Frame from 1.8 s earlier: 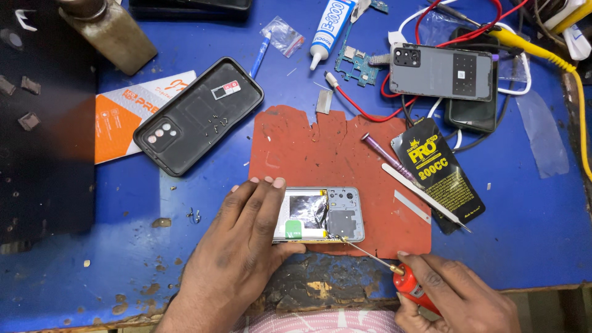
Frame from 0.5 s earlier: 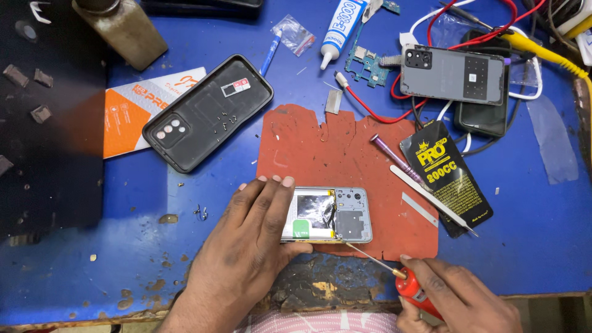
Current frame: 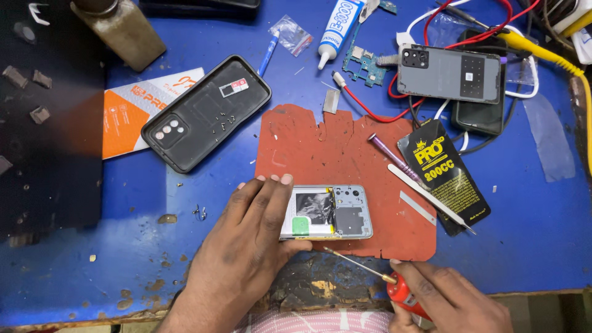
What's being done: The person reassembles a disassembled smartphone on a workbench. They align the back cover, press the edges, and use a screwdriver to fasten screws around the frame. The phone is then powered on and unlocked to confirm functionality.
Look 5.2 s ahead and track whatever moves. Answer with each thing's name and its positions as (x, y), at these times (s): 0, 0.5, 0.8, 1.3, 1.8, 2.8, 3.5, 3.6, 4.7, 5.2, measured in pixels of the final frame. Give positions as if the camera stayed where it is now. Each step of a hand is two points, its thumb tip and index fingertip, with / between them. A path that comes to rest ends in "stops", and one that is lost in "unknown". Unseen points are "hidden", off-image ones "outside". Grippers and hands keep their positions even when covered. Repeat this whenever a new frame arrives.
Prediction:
right hand: (402, 295)/(401, 260) (410, 296)/(412, 253) (408, 293)/(408, 255) (402, 291)/(404, 254) (395, 295)/(394, 256) (406, 294)/(409, 257) (402, 292)/(404, 255) (402, 291)/(404, 254) (395, 289)/(395, 253) (395, 290)/(396, 253)

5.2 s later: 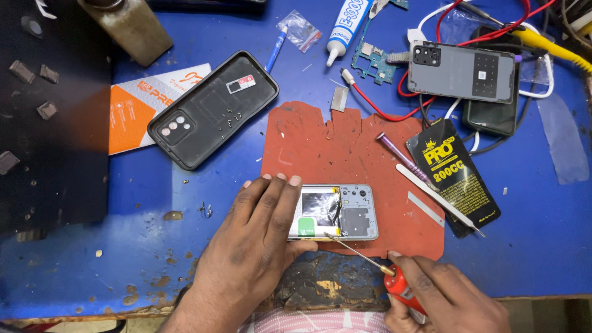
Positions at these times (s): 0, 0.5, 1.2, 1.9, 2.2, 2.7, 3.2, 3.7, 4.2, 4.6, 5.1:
red rotary tool with thin metal shaft: (403, 289) (413, 290) (408, 290) (404, 288) (402, 288) (400, 288) (414, 295) (383, 325) (397, 325) (405, 325) (404, 264)
left hand: (313, 247)/(292, 179) (311, 247)/(293, 183) (314, 248)/(293, 182) (314, 247)/(293, 181) (314, 247)/(291, 180) (313, 246)/(292, 180) (311, 249)/(296, 180) (308, 299)/(312, 295) (243, 327)/(245, 298) (106, 254)/(102, 216) (183, 224)/(188, 190)
right hand: (400, 291)/(402, 254) (407, 295)/(413, 258) (400, 294)/(407, 255) (403, 289)/(403, 254) (401, 286)/(401, 253) (400, 289)/(398, 255) (407, 304)/(405, 266) (390, 331)/(379, 308) outside/(368, 321) (419, 332)/(393, 298) (408, 274)/(395, 235)

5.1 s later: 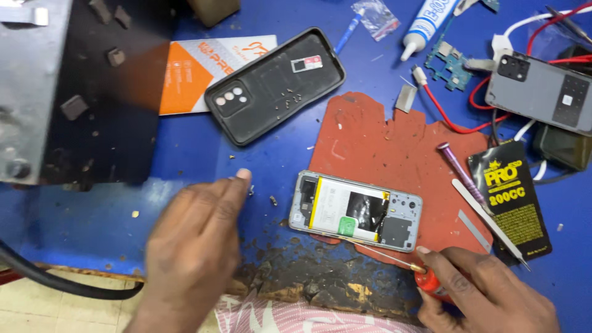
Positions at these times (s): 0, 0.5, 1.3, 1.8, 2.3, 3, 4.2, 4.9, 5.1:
opened smartphone with exposed battery: (355, 211) (362, 207) (375, 215) (380, 217) (380, 216) (385, 218) stops
red rotary tool with thin metal shaft: (431, 281) (448, 218) (466, 224) (457, 209) (462, 213) (468, 208) (475, 225) (474, 229) (477, 232)
left hand: (225, 202)/(238, 169) (287, 223)/(307, 170) (342, 228)/(345, 176) (389, 253)/(367, 185) (390, 252)/(363, 186) (397, 256)/(371, 186) (386, 250)/(373, 198) (370, 255)/(374, 206) (374, 256)/(374, 209)
right hand: (432, 292)/(428, 251) (428, 236)/(434, 192) (468, 233)/(458, 195) (471, 206)/(450, 177) (482, 210)/(456, 179) (489, 200)/(466, 177) (506, 216)/(473, 193) (498, 220)/(469, 197) (500, 224)/(471, 201)

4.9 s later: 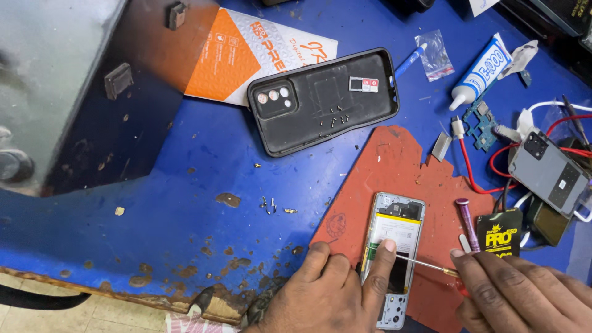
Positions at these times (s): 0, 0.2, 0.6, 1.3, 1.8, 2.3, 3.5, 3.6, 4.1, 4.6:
red rotary tool with thin metal shaft: (459, 282) (458, 284) (458, 287) (456, 292) (453, 297) (460, 298) (458, 304) (458, 304) (456, 304) (513, 305)
left hand: (362, 292)/(379, 246) (368, 295)/(379, 248) (372, 303)/(377, 252) (388, 326)/(376, 254) (385, 332)/(379, 259) (390, 332)/(380, 254) (384, 322)/(380, 260) (383, 323)/(379, 261) (374, 318)/(379, 266) (345, 297)/(380, 236)
right hand: (481, 279)/(461, 251) (480, 281)/(459, 254) (482, 286)/(457, 259) (480, 287)/(456, 262) (482, 294)/(454, 268) (486, 298)/(463, 269) (477, 301)/(463, 277) (477, 302)/(463, 278) (474, 304)/(458, 280) (495, 308)/(502, 259)

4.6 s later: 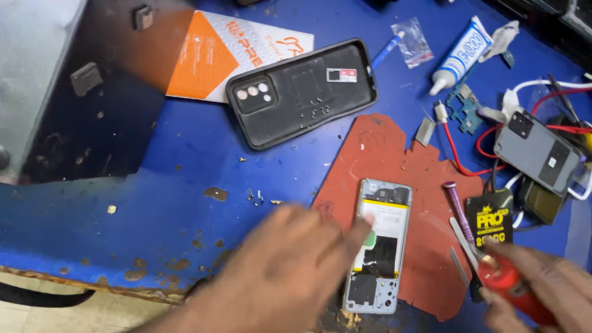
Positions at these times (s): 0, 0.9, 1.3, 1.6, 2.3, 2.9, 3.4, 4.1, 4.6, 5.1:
opened smartphone with exposed battery: (377, 247) (356, 246) (359, 245) (359, 245) (360, 245) (361, 244) (364, 241) (368, 241) stops
red rotary tool with thin metal shaft: (507, 285) (414, 310) (412, 307) (411, 306) (412, 308) (405, 310) (403, 312) (385, 313) (383, 312) (407, 322)
left hand: (335, 282)/(364, 221) (318, 268)/(347, 197) (321, 273)/(344, 199) (320, 272)/(340, 196) (321, 270)/(341, 198) (325, 271)/(340, 197) (331, 272)/(341, 198) (334, 275)/(344, 194) stops
right hand: (490, 289)/(494, 240) (415, 311)/(417, 282) (411, 315)/(415, 281) (415, 313)/(415, 280) (421, 311)/(416, 281) (410, 310)/(412, 280) (401, 314)/(412, 283) (381, 311)/(394, 281) (377, 311)/(393, 282) (403, 322)/(416, 293)

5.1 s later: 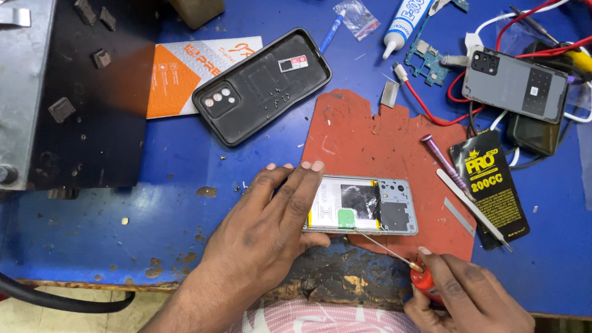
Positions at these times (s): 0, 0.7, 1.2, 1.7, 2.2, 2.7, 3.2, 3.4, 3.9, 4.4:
red rotary tool with thin metal shaft: (425, 281) (433, 285) (436, 286) (427, 283) (419, 282) (411, 304) (574, 221) (570, 214) (585, 221) (585, 221)
purple toothbrush: (454, 61) (454, 61) (454, 61) (454, 61) (454, 61) (454, 61) (454, 61) (454, 61) (456, 26) outside
left hand: (329, 243)/(315, 165) (326, 243)/(315, 165) (323, 244)/(311, 167) (323, 245)/(311, 168) (319, 247)/(309, 170) (312, 290)/(313, 286) (243, 215)/(211, 224) (255, 187)/(280, 148) (442, 55)/(449, 48) outside
right hand: (425, 284)/(429, 251) (432, 284)/(436, 252) (437, 285)/(442, 254) (425, 287)/(434, 253) (418, 282)/(424, 249) (419, 311)/(416, 278) (548, 227)/(578, 193) (543, 218)/(571, 182) (504, 122)/(526, 48) (543, 116)/(560, 82)

